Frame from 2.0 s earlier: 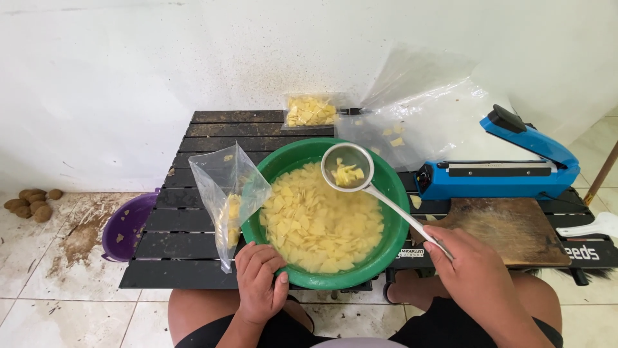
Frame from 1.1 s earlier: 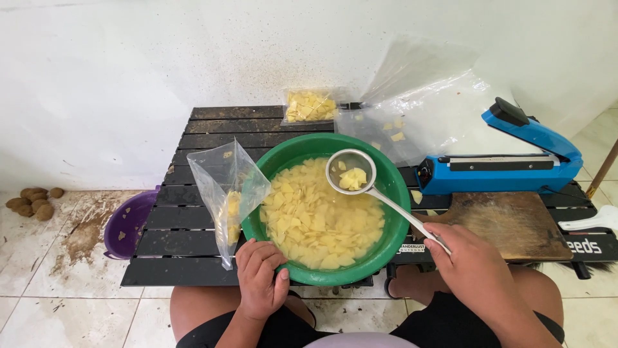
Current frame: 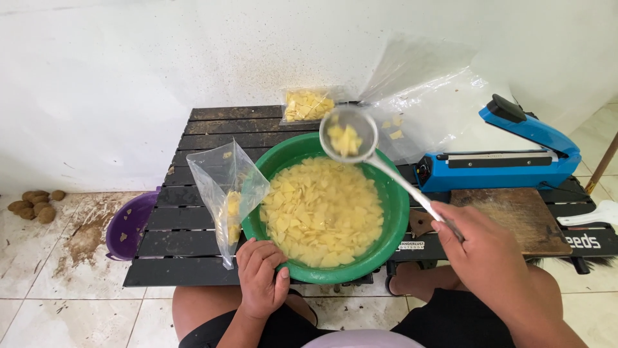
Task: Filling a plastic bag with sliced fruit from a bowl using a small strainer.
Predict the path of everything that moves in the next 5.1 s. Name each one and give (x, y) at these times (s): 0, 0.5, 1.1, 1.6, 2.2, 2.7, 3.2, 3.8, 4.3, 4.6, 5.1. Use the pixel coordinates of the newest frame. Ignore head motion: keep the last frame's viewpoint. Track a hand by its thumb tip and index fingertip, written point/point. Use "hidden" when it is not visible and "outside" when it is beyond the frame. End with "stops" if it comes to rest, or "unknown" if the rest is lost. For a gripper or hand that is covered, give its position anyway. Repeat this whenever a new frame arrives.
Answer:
small metal mesh strainer: (368, 155) (356, 178) (355, 204) (360, 208) (366, 200) (356, 205) (364, 196) (361, 198) (353, 204) stops
right hand: (438, 227)/(435, 204) (422, 232)/(418, 213) (425, 252)/(421, 235) (432, 252)/(425, 238) (436, 248)/(431, 232) (427, 261)/(423, 245) (428, 258)/(427, 240) (426, 256)/(425, 240) (423, 262)/(424, 246) (421, 264)/(408, 236) (418, 259)/(408, 236)

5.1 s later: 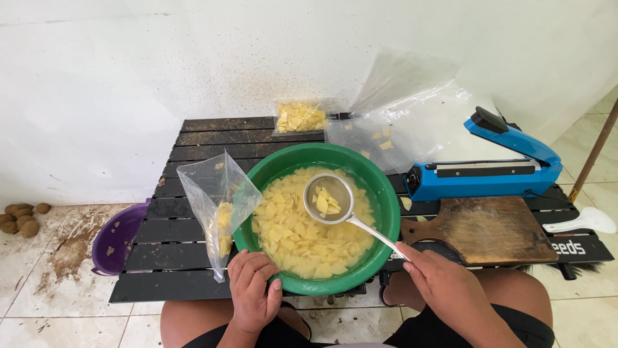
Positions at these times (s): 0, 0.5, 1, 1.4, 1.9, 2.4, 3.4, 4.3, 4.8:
small metal mesh strainer: (348, 216) (354, 208) (359, 203) (349, 216) (353, 207) (362, 186) (362, 191) (355, 173) (258, 179)
open clear plastic bag with slices: (220, 206) (220, 206) (220, 206) (220, 206) (220, 206) (220, 206) (220, 206) (220, 206) (218, 221)
left hand: (283, 278)/(279, 270) (283, 278)/(279, 270) (282, 278)/(279, 270) (282, 279)/(280, 272) (282, 278)/(279, 270) (282, 278)/(280, 270) (281, 278)/(279, 270) (247, 268)/(242, 260) (188, 204)/(192, 196)
right hand: (410, 267)/(400, 244) (413, 263)/(404, 238) (413, 260)/(407, 234) (412, 268)/(401, 243) (412, 260)/(403, 236) (431, 244)/(420, 219) (426, 248)/(416, 223) (434, 238)/(422, 211) (349, 233)/(330, 206)

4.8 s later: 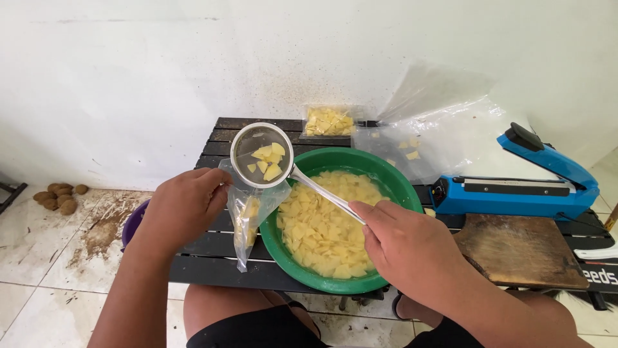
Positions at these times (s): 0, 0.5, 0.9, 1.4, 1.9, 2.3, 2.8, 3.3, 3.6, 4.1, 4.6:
small metal mesh strainer: (290, 171) (273, 173) (273, 170) (273, 172) (271, 166) (272, 168) (273, 168) (282, 169) (358, 170) (384, 187) (373, 206)
left hand: (223, 190)/(226, 183) (219, 192)/(223, 183) (218, 190)/(221, 185) (213, 197)/(218, 184) (209, 187)/(220, 168) (197, 175)/(197, 150) (194, 173)/(191, 148) (207, 180)/(210, 156) (277, 246)/(278, 234) (305, 272)/(303, 264) (304, 271)/(302, 267)
right hand: (371, 230)/(355, 203) (367, 244)/(342, 207) (367, 238)/(346, 206) (368, 242)/(343, 209) (367, 239)/(344, 207) (366, 239)/(344, 208) (368, 239)/(346, 208) (376, 237)/(358, 209) (432, 242)/(422, 216) (441, 241)/(433, 221) (439, 249)/(427, 234)

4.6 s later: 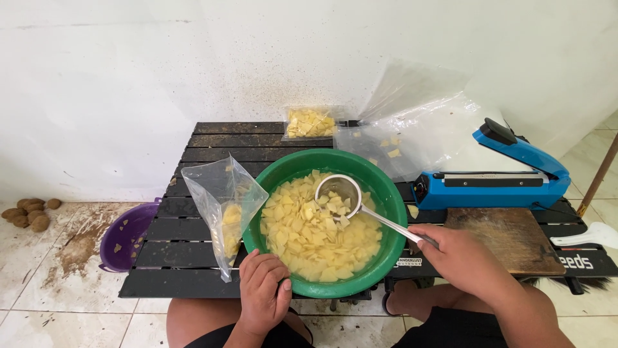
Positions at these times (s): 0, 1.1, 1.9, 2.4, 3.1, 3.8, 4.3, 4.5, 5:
small metal mesh strainer: (358, 207) (367, 211) (366, 207) (369, 205) (363, 210) (367, 204) (372, 188) (367, 201) (368, 198)
right hand: (426, 246)/(413, 231) (428, 273)/(425, 253) (427, 271)/(425, 250) (429, 269)/(427, 251) (423, 271)/(422, 254) (431, 264)/(429, 246) (436, 259)/(435, 240) (430, 262)/(429, 244) (431, 262)/(428, 242)

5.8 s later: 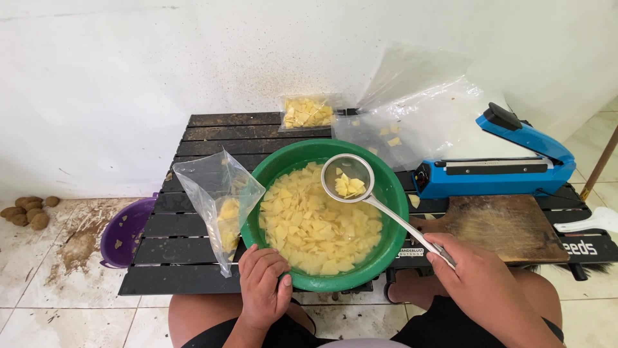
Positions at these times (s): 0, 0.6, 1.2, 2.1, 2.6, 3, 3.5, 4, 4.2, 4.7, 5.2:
small metal mesh strainer: (367, 196) (364, 200) (345, 196) (356, 196) (357, 183) (360, 185) (354, 195) (357, 196) (362, 194) (356, 208) (355, 199)
right hand: (434, 259)/(429, 239) (431, 258)/(423, 241) (412, 251)/(405, 238) (421, 253)/(414, 239) (417, 242)/(413, 228) (422, 247)/(418, 230) (421, 253)/(415, 240) (423, 254)/(417, 244) (428, 254)/(421, 240) (429, 261)/(421, 246) (427, 262)/(417, 242)

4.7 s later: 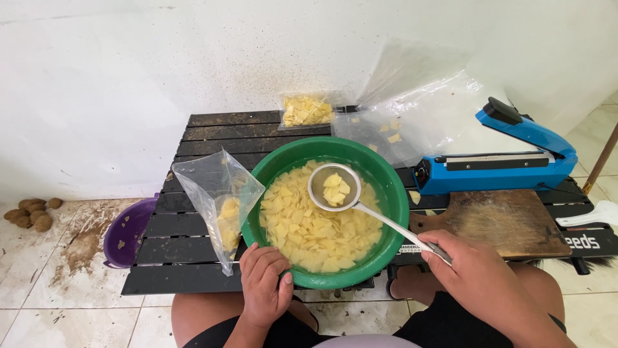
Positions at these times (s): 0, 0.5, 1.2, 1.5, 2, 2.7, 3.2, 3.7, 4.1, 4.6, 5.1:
small metal mesh strainer: (354, 204) (353, 195) (358, 200) (359, 198) (365, 171) (350, 190) (363, 205) (364, 205) (366, 207) stops
right hand: (429, 256)/(421, 242) (427, 257)/(416, 237) (432, 262)/(420, 241) (433, 260)/(421, 237) (433, 248)/(429, 223) (420, 250)/(411, 231) (433, 257)/(419, 238) (438, 257)/(424, 239) (441, 258)/(426, 241) (451, 262)/(436, 250) (441, 270)/(430, 245)

